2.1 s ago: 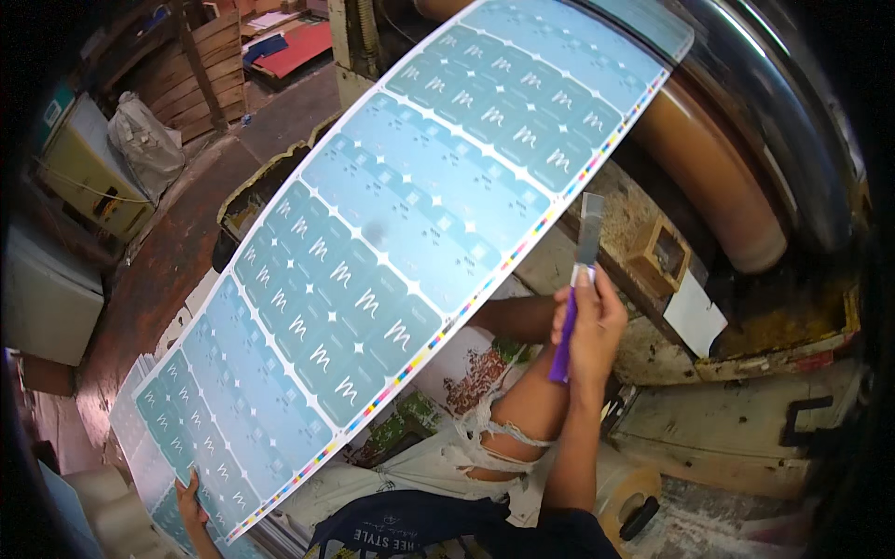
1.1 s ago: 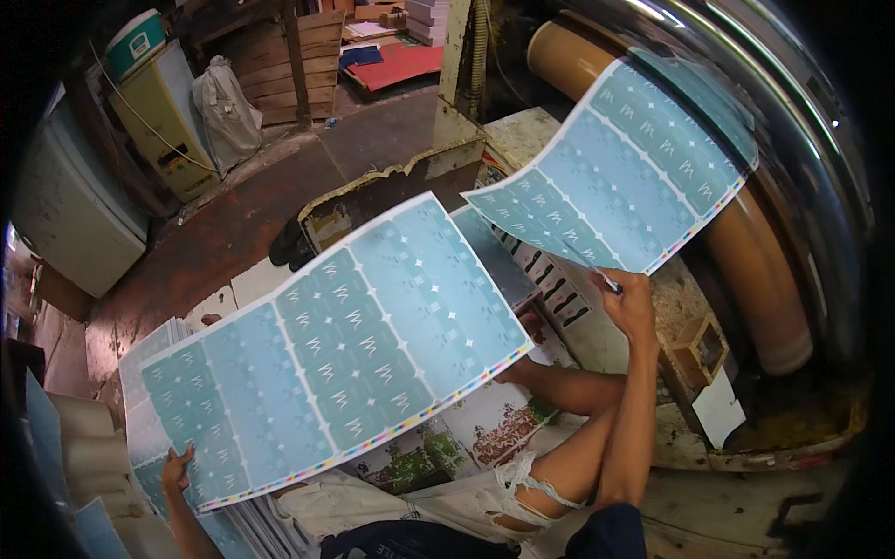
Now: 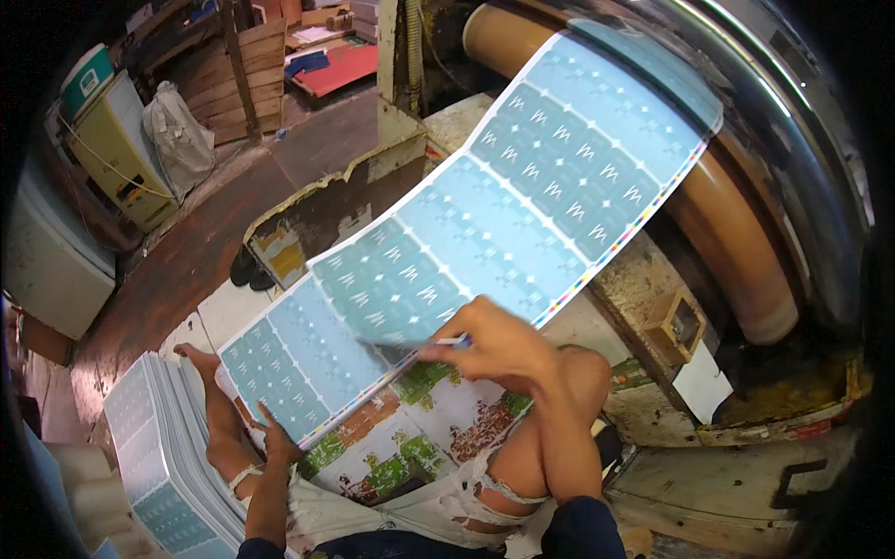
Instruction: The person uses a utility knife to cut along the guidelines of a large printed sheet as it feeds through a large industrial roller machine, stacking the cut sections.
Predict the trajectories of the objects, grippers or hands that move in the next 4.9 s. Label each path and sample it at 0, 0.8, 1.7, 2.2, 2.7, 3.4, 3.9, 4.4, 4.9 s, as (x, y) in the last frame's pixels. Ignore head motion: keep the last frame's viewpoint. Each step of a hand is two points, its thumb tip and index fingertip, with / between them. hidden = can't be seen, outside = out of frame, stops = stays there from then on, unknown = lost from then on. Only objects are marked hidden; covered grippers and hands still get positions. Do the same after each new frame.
purple-handled utility knife: (434, 342) (696, 201) (696, 145) (619, 202) (555, 290) (512, 387) (597, 424) (646, 466) (663, 449)
teal and blue printed sheet: (329, 342) (248, 367) hidden hidden hidden hidden hidden hidden hidden
teal and blue printed sheet: (524, 210) (466, 248) (454, 269) (374, 319) (353, 335) (330, 335) (325, 355) (325, 355) hidden
teal and blue printed sheet: hidden (640, 86) (655, 79) (596, 144) (512, 200) (503, 229) (494, 222) (467, 223) (452, 206)
black smartphone: (607, 450) (607, 450) (607, 450) (607, 450) (607, 450) (607, 450) (607, 450) (620, 442) (633, 422)
left hand: (288, 412)/(295, 406) (316, 421)/(309, 402) (294, 456)/(281, 437) (250, 438)/(239, 431) (267, 414)/(266, 408) (307, 442)/(259, 404) (405, 301)/(401, 284) (360, 320)/(352, 304) (321, 337)/(310, 322)
right hand: (439, 355)/(437, 349) (704, 182)/(691, 182) (707, 170)/(694, 154) (625, 223)/(614, 212) (578, 321)/(564, 289) (510, 392)/(483, 341) (562, 408)/(558, 393) (623, 449)/(643, 447) (648, 430)/(658, 432)

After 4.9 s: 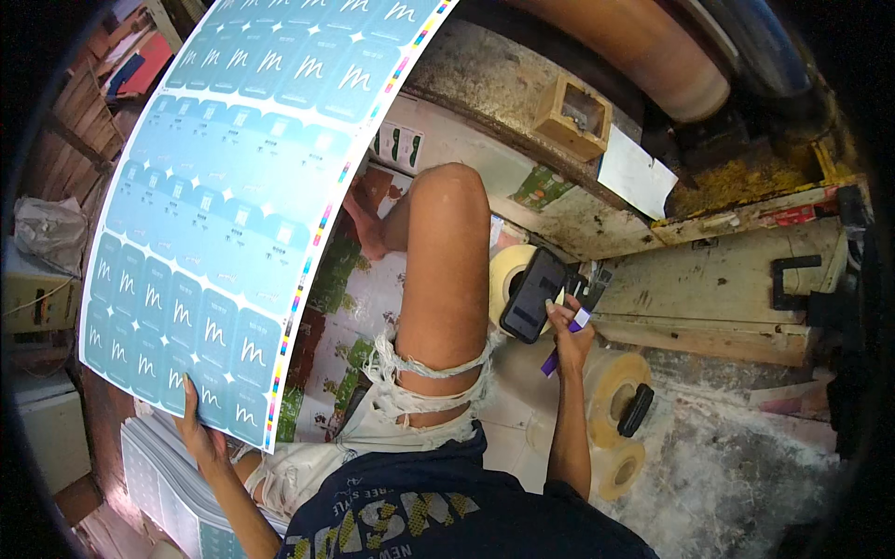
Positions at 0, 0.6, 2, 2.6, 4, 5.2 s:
purple-handled utility knife: (576, 321) (575, 321) (457, 116) (446, 37) (185, 227) (248, 368)
teal and blue printed sheet: (245, 161) (242, 189) (266, 276) (275, 279) (182, 319) hidden
teal and blue printed sheet: hidden hidden outside outside outside (210, 367)
black smartphone: (534, 295) (528, 295) (387, 416) stops
left hand: (187, 383)/(179, 367) (185, 429)/(183, 417) (214, 505)/(201, 497) (248, 494)/(235, 489) (251, 405)/(181, 387) (213, 477)/(207, 468)
right hand: (550, 307)/(566, 301) (552, 301)/(563, 303) (455, 103)/(449, 104) (472, 41)/(444, 26) (223, 228)/(252, 205) (245, 363)/(239, 365)

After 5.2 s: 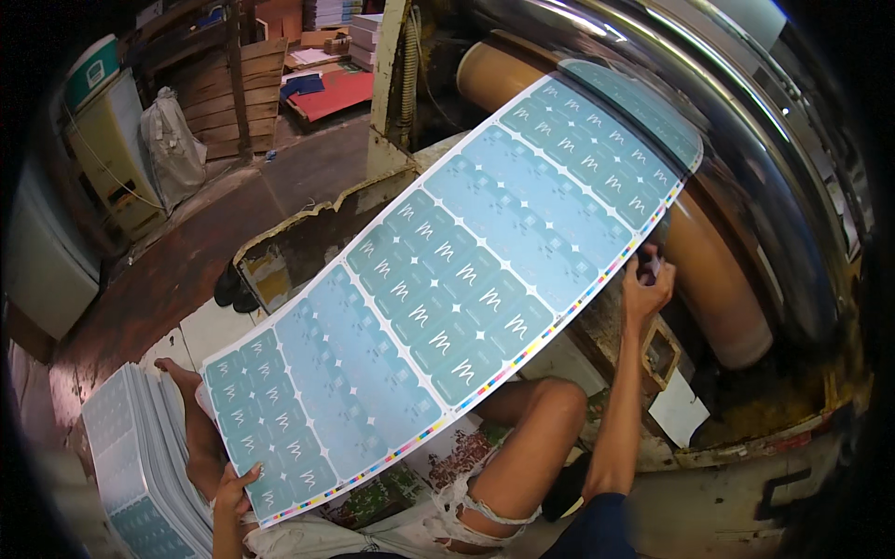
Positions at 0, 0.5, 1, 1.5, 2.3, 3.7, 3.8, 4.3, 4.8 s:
purple-handled utility knife: (654, 254) (612, 248) (639, 217) (662, 177) hidden (799, 151) (688, 382) outside (701, 301)
teal and blue printed sheet: (413, 314) (367, 357) (349, 360) (374, 315) (414, 181) (414, 181) (414, 181) hidden hidden
teal and blue printed sheet: (594, 147) (556, 186) (628, 145) (663, 88) hidden (717, 28) (668, 96) (511, 330) (445, 367)
left hand: (259, 469)/(254, 451) (234, 484)/(224, 467) (234, 464)/(225, 450) (284, 438)/(233, 415) unknown
right hand: (636, 258)/(653, 244) (601, 271)/(601, 264) (651, 248)/(643, 229) (668, 194)/(671, 199) unknown

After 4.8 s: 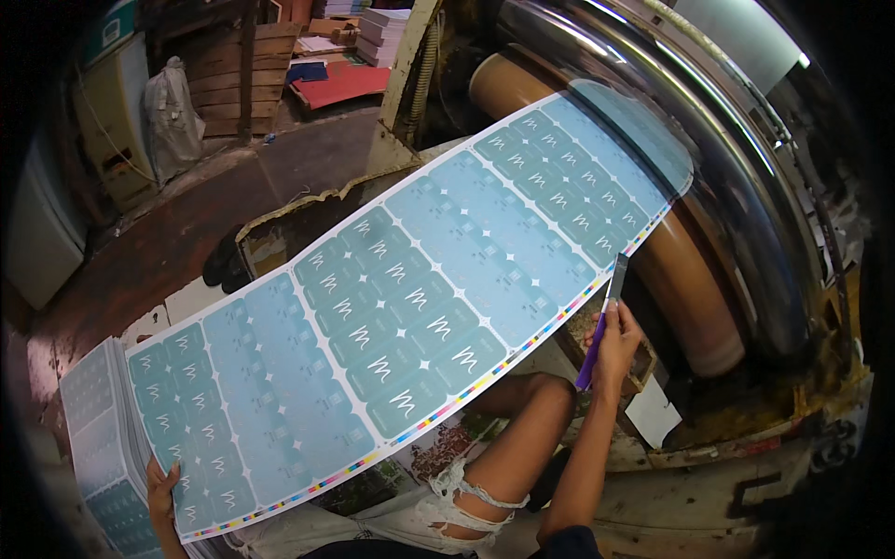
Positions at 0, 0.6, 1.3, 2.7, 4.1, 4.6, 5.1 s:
purple-handled utility knife: (606, 316) (585, 285) (601, 215) (545, 288) (708, 217) (708, 183) (687, 174)
teal and blue printed sheet: (357, 349) (338, 358) (335, 321) (397, 234) hidden hidden hidden
teal and blue printed sheet: (580, 168) (581, 155) (643, 133) (584, 185) (546, 251) (490, 277) (457, 274)
teal and blue printed sheet: hidden hidden hidden hidden (691, 153) (676, 139) (682, 135)
left hand: (178, 466)/(170, 443) (161, 484)/(155, 466) (197, 405)/(191, 392) (471, 251)/(447, 247) (432, 373)/(398, 359) (349, 410)/(327, 398) (359, 339)/(341, 335)
right hand: (612, 305)/(604, 300) (615, 285)/(608, 246) (613, 235)/(602, 223) (575, 307)/(566, 300) (715, 222)/(719, 200) (709, 203)/(701, 188) (698, 191)/(690, 179)

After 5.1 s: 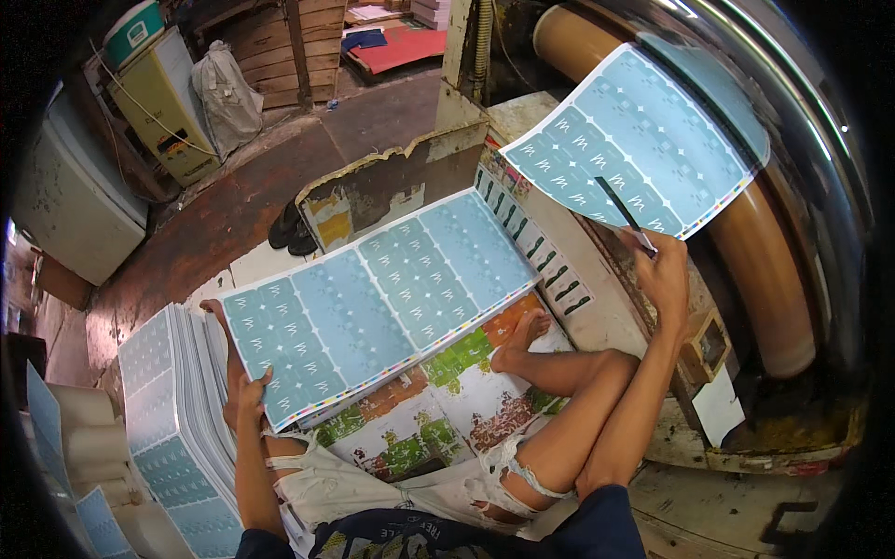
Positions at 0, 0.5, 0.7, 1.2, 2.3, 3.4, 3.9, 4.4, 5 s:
purple-handled utility knife: (629, 219) (583, 235) (554, 259) (486, 375) (419, 429) (706, 222) (429, 280) (326, 331) (324, 316)
teal and blue printed sheet: (378, 307) (386, 305) (375, 309) (330, 326) (330, 326) hidden hidden hidden hidden
teal and blue printed sheet: (629, 154) (617, 167) (605, 168) (571, 211) (552, 235) (485, 279) (276, 340) (283, 329) (263, 299)
teal and blue printed sheet: hidden hidden hidden hidden hidden (682, 131) (393, 186) (300, 243) (338, 166)
left hand: (273, 368)/(268, 361) (315, 413)/(280, 369) (325, 408)/(283, 362) outside/(610, 520) (391, 378)/(390, 364) (312, 431)/(307, 412) (179, 419)/(178, 410) (215, 383)/(214, 378) (223, 377)/(191, 337)
right hand: (643, 250)/(634, 229) (585, 254)/(590, 260) (560, 284)/(575, 296) (515, 378)/(501, 359) (445, 437)/(433, 405) (725, 224)/(722, 200) (442, 317)/(430, 289) (334, 368)/(334, 336) (340, 350)/(324, 304)

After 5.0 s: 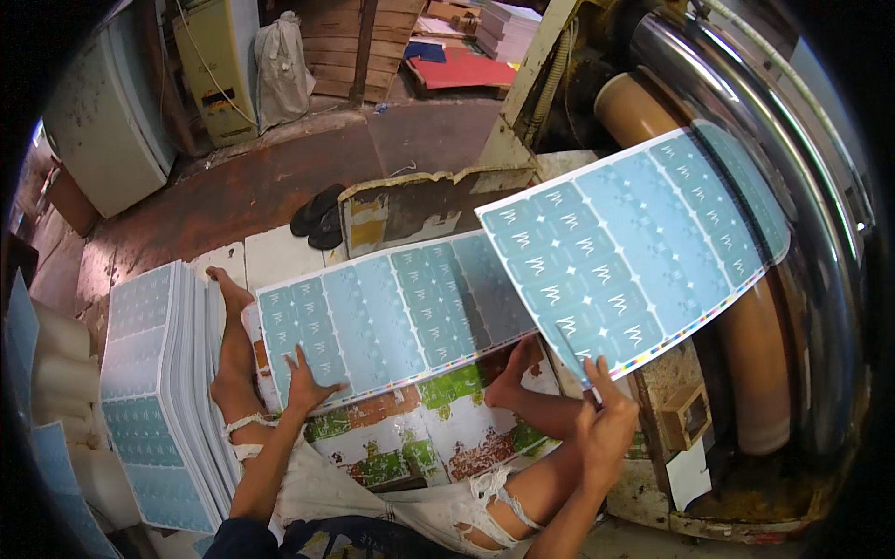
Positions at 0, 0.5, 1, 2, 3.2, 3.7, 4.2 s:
purple-handled utility knife: (583, 370) (435, 460) (331, 501) (333, 504) (637, 431) (678, 378) (635, 363)
teal and blue printed sheet: (392, 319) (251, 413) (251, 413) (251, 413) hidden hidden hidden
teal and blue printed sheet: (629, 252) (687, 340) (390, 401) (429, 376) (450, 360) (437, 363) (411, 343)
teal and blue printed sheet: hidden hidden hidden hidden (700, 289) (704, 279) (672, 293)
left hand: (326, 395)/(290, 343) (263, 477)/(229, 363) (224, 476)/(214, 438) (265, 487)/(250, 441) (249, 454)/(234, 430) (239, 466)/(228, 443) (290, 410)/(282, 395)
right hand: (593, 399)/(592, 361) outside/(519, 520) (334, 505)/(330, 481) (341, 510)/(340, 490) (656, 418)/(649, 413) (689, 396)/(691, 365) (640, 386)/(639, 366)

